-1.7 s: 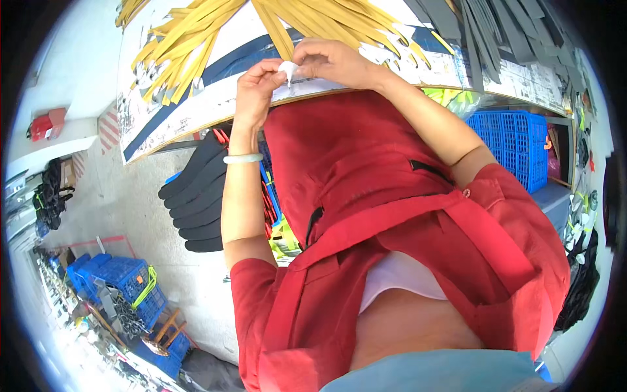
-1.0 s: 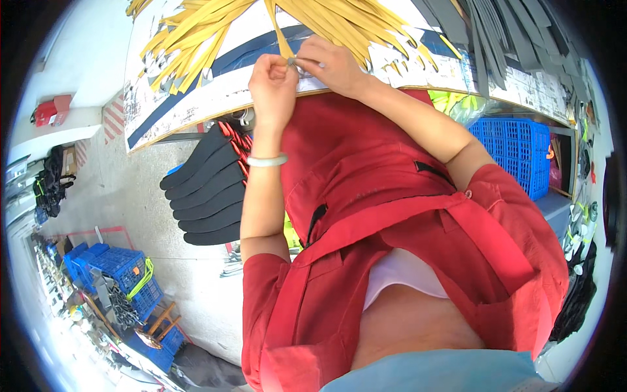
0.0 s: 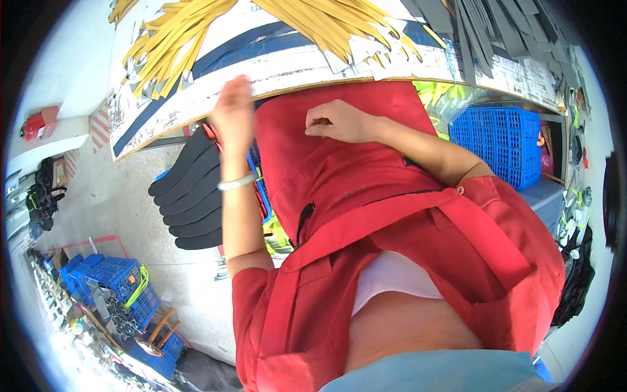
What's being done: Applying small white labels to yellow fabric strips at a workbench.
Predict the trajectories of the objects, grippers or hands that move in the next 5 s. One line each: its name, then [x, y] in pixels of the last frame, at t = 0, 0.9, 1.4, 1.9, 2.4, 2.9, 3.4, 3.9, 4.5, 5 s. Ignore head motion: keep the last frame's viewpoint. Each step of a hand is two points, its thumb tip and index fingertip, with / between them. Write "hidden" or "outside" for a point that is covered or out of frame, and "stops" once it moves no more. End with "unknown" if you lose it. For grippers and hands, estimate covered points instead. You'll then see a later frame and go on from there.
yellow fabric strip with end tab: [306, 29] [278, 24] [264, 25] [262, 29] [230, 31] [189, 47] hidden hidden hidden hidden
yellow fabric strip with end tab: hidden hidden hidden hidden hidden hidden [313, 21] [291, 24] [270, 16] [263, 20]
left hand: [247, 86]/[245, 81] [291, 74]/[290, 69] [279, 66]/[277, 59] [269, 65]/[271, 63] [219, 71]/[217, 70] [124, 119]/[108, 123] [328, 79]/[330, 75] [312, 65]/[306, 57] [276, 59]/[275, 51] [268, 60]/[265, 54]
right hand: [310, 134]/[313, 130] [301, 65]/[299, 59] [285, 66]/[287, 60] [290, 52]/[285, 50] [297, 52]/[293, 56] [301, 74]/[300, 80] [368, 54]/[356, 40] [327, 61]/[323, 52] [289, 63]/[287, 56] [275, 61]/[278, 54]

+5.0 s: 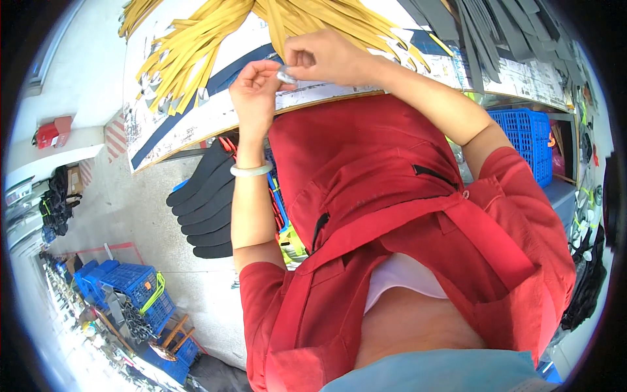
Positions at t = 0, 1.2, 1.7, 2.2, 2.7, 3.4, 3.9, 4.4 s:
yellow fabric strip with end tab: [277, 35] [204, 64] hidden hidden hidden hidden hidden hidden
yellow fabric strip with end tab: hidden [315, 37] [311, 42] [290, 38] [279, 38] [289, 41] [278, 53] [233, 55]
left hand: [284, 74]/[281, 68] [276, 114]/[276, 108] [323, 92]/[323, 83] [310, 79]/[307, 74] [283, 73]/[281, 69] [295, 83]/[296, 69] [292, 93]/[286, 94] [297, 125]/[302, 107]
right hand: [292, 75]/[294, 69] [262, 150]/[229, 122] [346, 74]/[342, 66] [319, 78]/[315, 73] [292, 74]/[297, 66] [305, 78]/[296, 75] [298, 76]/[297, 79] [251, 157]/[230, 142]

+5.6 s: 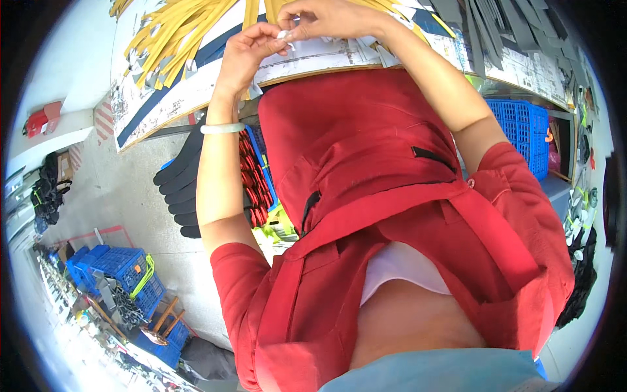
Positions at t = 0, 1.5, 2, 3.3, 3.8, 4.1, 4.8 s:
yellow fabric strip with end tab: hidden hidden hidden [293, 5] [297, 6] [295, 1] outside
left hand: [283, 42]/[285, 36] [274, 37]/[275, 36] [275, 52]/[274, 55] [320, 42]/[319, 33] [327, 46]/[325, 41] [325, 40]/[325, 32] [282, 35]/[280, 23]
right hand: [288, 36]/[284, 27] [294, 24]/[291, 23] [298, 32]/[301, 43] [333, 56]/[338, 56] [341, 40]/[344, 42] [342, 30]/[339, 27] [291, 29]/[289, 21]

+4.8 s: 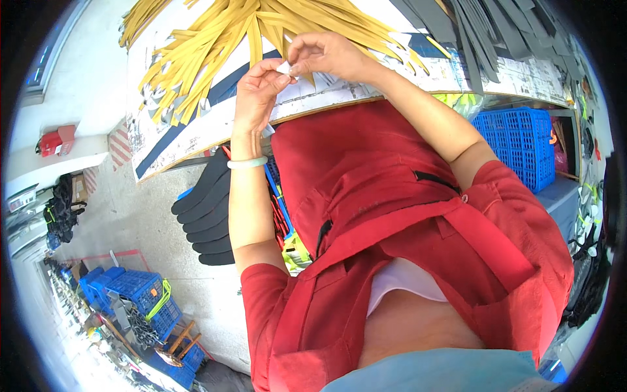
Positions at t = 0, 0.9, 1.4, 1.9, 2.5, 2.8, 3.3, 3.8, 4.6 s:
yellow fabric strip with end tab: [276, 37] [275, 34] [272, 33] [278, 56] hidden hidden hidden hidden hidden
yellow fabric strip with end tab: hidden hidden hidden hidden [288, 63] [288, 63] [277, 56] [275, 53] [260, 47]
left hand: [286, 76]/[284, 64] [278, 78]/[274, 65] [273, 73]/[268, 70] [280, 85]/[280, 80] [158, 145]/[151, 143] [314, 90]/[310, 85] [297, 90]/[295, 91] [287, 88]/[289, 82] [277, 80]/[274, 72]
right hand: [294, 70]/[291, 62] [287, 72]/[284, 67] [278, 74]/[283, 67] [291, 67]/[289, 68] [321, 58]/[323, 65] [325, 66]/[327, 64] [319, 96]/[310, 88] [297, 96]/[295, 89] [284, 76]/[284, 72]

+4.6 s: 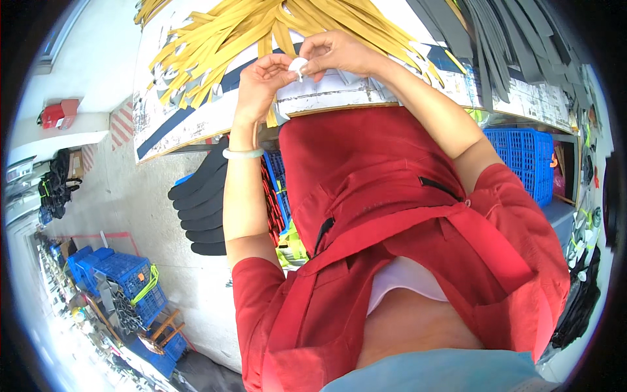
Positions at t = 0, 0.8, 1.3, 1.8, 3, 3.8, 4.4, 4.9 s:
yellow fabric strip with end tab: [283, 37] [288, 51] [235, 59] hidden hidden hidden hidden hidden
yellow fabric strip with end tab: hidden hidden [320, 43] [315, 46] [296, 34] [292, 40] [286, 34] [289, 48]
left hand: [295, 73]/[293, 64] [294, 83]/[294, 82] [235, 113]/[232, 105] [341, 86]/[342, 77] [297, 69]/[300, 60] [288, 69]/[290, 63] [296, 61]/[293, 58] [287, 78]/[289, 74]
right hand: [304, 70]/[304, 66] [305, 68]/[306, 73] [350, 75]/[352, 69] [353, 76]/[353, 73] [310, 64]/[308, 58] [299, 74]/[303, 65] [295, 61]/[303, 58] [303, 60]/[300, 65]

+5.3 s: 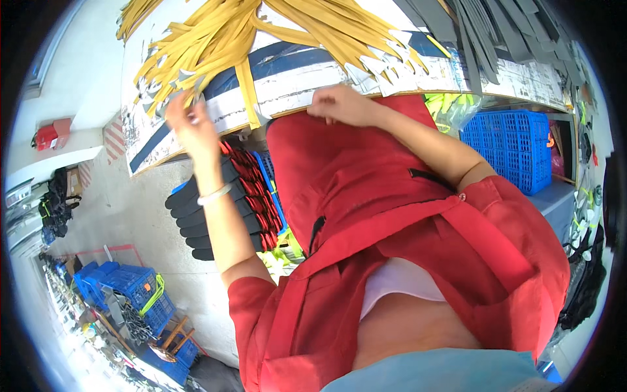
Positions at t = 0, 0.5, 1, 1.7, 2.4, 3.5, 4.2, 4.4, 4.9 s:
yellow fabric strip with end tab: [292, 35] [275, 36] [273, 53] [262, 43] [257, 34] [204, 72] hidden hidden hidden
yellow fabric strip with end tab: hidden hidden hidden hidden hidden [311, 54] [316, 52] [308, 49] [283, 48]
left hand: [208, 100]/[200, 91] [304, 84]/[306, 69] [280, 103]/[291, 91] [273, 84]/[270, 76] [257, 78]/[253, 70] [170, 122]/[154, 123] [333, 94]/[337, 82] [336, 91]/[339, 82] [299, 84]/[301, 78]
right hand: [309, 108]/[317, 112] [320, 138]/[327, 137] [324, 95]/[321, 95] [279, 72]/[277, 71] [266, 76]/[270, 69] [337, 47]/[337, 55] [345, 83]/[343, 79] [350, 82]/[348, 78] [314, 76]/[303, 71]

